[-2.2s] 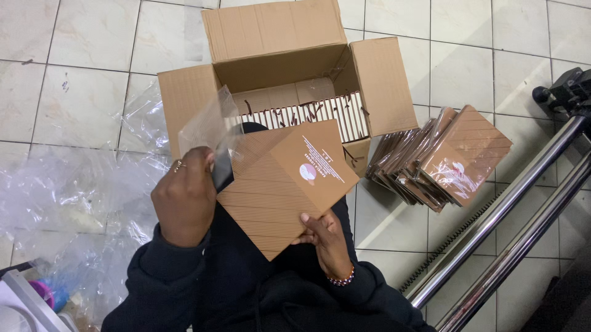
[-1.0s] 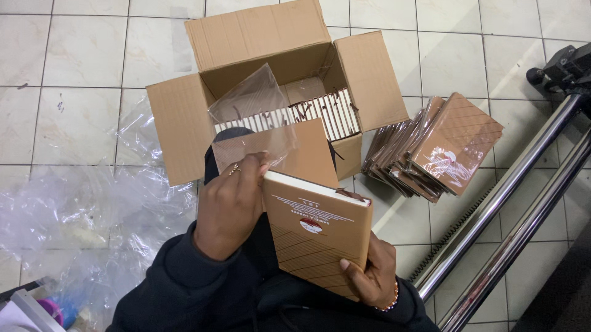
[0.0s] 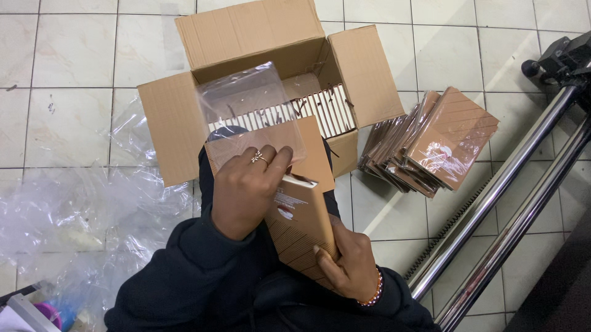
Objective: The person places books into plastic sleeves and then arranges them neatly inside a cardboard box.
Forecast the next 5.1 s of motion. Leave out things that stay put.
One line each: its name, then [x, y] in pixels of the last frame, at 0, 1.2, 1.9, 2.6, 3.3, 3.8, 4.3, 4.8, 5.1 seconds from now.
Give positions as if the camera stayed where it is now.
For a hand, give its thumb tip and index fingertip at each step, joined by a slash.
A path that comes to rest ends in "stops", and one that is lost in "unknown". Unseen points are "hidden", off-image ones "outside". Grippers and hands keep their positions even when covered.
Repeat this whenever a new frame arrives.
brown notebook with white logo: [303, 231] [310, 227] [311, 243] [291, 236] [280, 226] [270, 231] stops
clear plastic sleeve: [249, 118] [213, 128] [217, 134] [239, 124] [218, 131] [223, 127] [228, 123] [232, 139] [233, 141]
left hand: [286, 154]/[283, 156] [259, 153]/[260, 147] [269, 169]/[268, 171] [274, 190]/[273, 187] [245, 186]/[246, 187] [263, 179]/[257, 180] [220, 171]/[215, 174] [218, 158]/[213, 167] [218, 156]/[216, 170]
right hand: [317, 247]/[318, 217] [329, 237]/[323, 206] [321, 214]/[297, 206] [302, 207]/[287, 195] [292, 176]/[295, 181] [284, 178]/[286, 180] [291, 174]/[291, 158] [249, 168]/[236, 160] [269, 160]/[254, 155]

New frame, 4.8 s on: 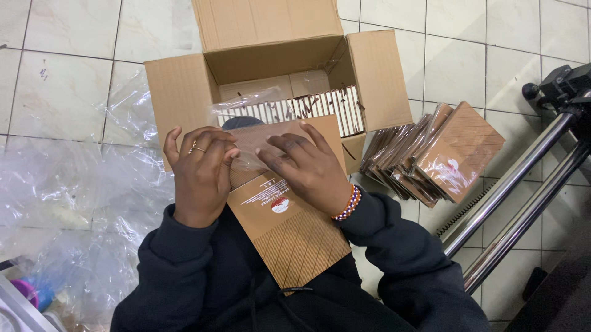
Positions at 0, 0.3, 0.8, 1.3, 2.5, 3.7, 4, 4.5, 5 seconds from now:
brown notebook with white logo: [288, 226] [288, 226] [288, 226] [288, 226] [288, 226] [288, 226] [288, 226] [297, 224] [316, 226]
clear plastic sleeve: [256, 129] [258, 131] [257, 136] [280, 161] [310, 200] [260, 119] [262, 127] [261, 105] [264, 111]
left hand: [239, 147]/[231, 156] [241, 145]/[235, 158] [238, 153]/[232, 161] [258, 181]/[255, 167] [335, 227]/[304, 177] [258, 169]/[258, 170] [247, 158]/[243, 155] [250, 156]/[256, 153] [268, 172]/[266, 168]
right hand: [270, 161]/[258, 151] [292, 154]/[278, 148] [307, 169]/[299, 166] [324, 171]/[344, 147] [337, 220]/[322, 205] [289, 178]/[293, 178] [345, 212]/[346, 218] [325, 231]/[322, 225] [339, 214]/[330, 216]

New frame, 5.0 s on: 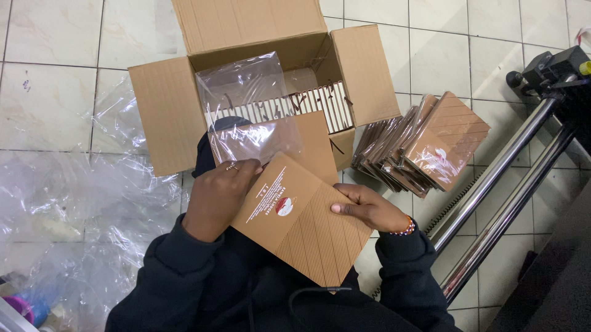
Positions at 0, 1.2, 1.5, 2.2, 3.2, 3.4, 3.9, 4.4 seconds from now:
brown notebook with white logo: [303, 219] [293, 206] [294, 200] [283, 199] [279, 189] [280, 188] [269, 176] [271, 161]
clear plastic sleeve: [249, 111] [264, 112] [267, 111] [261, 109] [261, 105] [261, 111] [240, 124] [255, 128]
left hand: [257, 170]/[255, 168] [229, 166]/[233, 175] [253, 190]/[255, 191] [254, 171]/[257, 170] [262, 188]/[266, 183] [267, 199]/[269, 196] [276, 171]/[281, 160] [297, 186]/[298, 181]
right hand: [329, 208]/[321, 211] [328, 208]/[314, 196] [327, 204]/[314, 192] [312, 206]/[303, 196] [314, 195]/[306, 192] [314, 193]/[306, 190] [306, 229]/[307, 188] [291, 222]/[316, 237]

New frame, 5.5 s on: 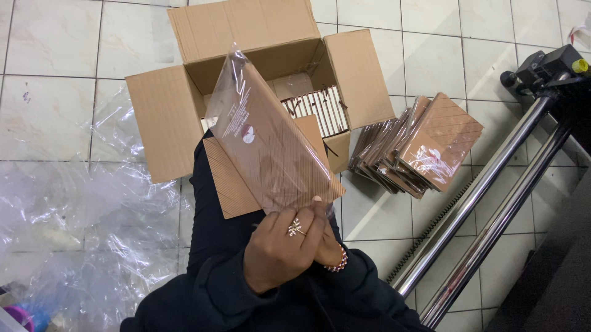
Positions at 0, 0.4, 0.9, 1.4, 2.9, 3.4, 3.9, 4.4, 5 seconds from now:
brown notebook with white logo: [272, 143] [288, 136] [279, 163] [262, 173] [263, 164] [262, 167] [261, 167] stops
clear plastic sleeve: [270, 138] [285, 129] [277, 159] [262, 170] [263, 169] [263, 171] [261, 171] stops
left hand: [323, 212]/[319, 199] [338, 209]/[335, 212] [274, 242]/[279, 236] [264, 239]/[271, 238] [241, 237]/[238, 235] [240, 236]/[238, 237] [242, 238]/[241, 240] [276, 231]/[277, 232] [298, 234]/[295, 236]
right hand: [315, 212]/[309, 209] [318, 224]/[325, 219] [311, 236]/[295, 225] [264, 231]/[258, 213] [283, 232]/[282, 230] [321, 237]/[316, 219] [299, 225]/[302, 224] [307, 226]/[310, 223] [306, 227]/[298, 229]

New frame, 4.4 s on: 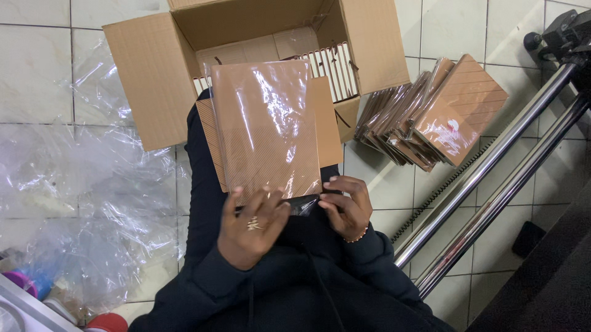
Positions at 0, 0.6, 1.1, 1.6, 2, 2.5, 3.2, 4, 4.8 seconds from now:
brown notebook with white logo: [266, 131] [264, 133] [264, 132] [264, 133] [268, 135] [267, 137] [266, 135] [268, 140] [302, 156]
clear plastic sleeve: [266, 136] [264, 138] [263, 139] [263, 140] [267, 141] [267, 141] [266, 135] [268, 140] [302, 157]
left hand: [285, 206]/[287, 207] [310, 210]/[306, 212] [290, 211]/[287, 216] [283, 220]/[287, 218] [283, 219]/[286, 219] [240, 220]/[244, 217] [235, 195]/[232, 210] [227, 198]/[227, 210] [213, 201]/[201, 209]
right hand: [318, 200]/[321, 197] [315, 201]/[306, 202] [321, 200]/[317, 202] [318, 198]/[321, 205] [334, 195]/[334, 207] [315, 210]/[313, 210] [308, 181]/[315, 185] [273, 228]/[266, 195] [369, 210]/[366, 174]

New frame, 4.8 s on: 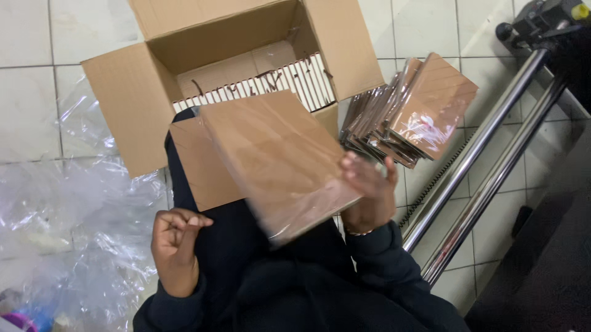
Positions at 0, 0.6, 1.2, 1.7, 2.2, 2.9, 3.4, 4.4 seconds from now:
brown notebook with white logo: [279, 164] [445, 105] [435, 95] [436, 102] stops
clear plastic sleeve: [279, 166] [445, 105] [435, 95] [436, 102] stops
clear plastic sleeve: hidden hidden hidden hidden [102, 222] [86, 236] [144, 231] [210, 215]
left hand: [195, 218]/[183, 228] [216, 325]/[272, 292] unknown
right hand: [349, 210]/[341, 175] [462, 141]/[460, 143] [457, 137]/[471, 142] [383, 124]/[395, 121] [315, 135]/[318, 123] [315, 134]/[316, 127] [284, 181]/[290, 154] [266, 215]/[262, 213]

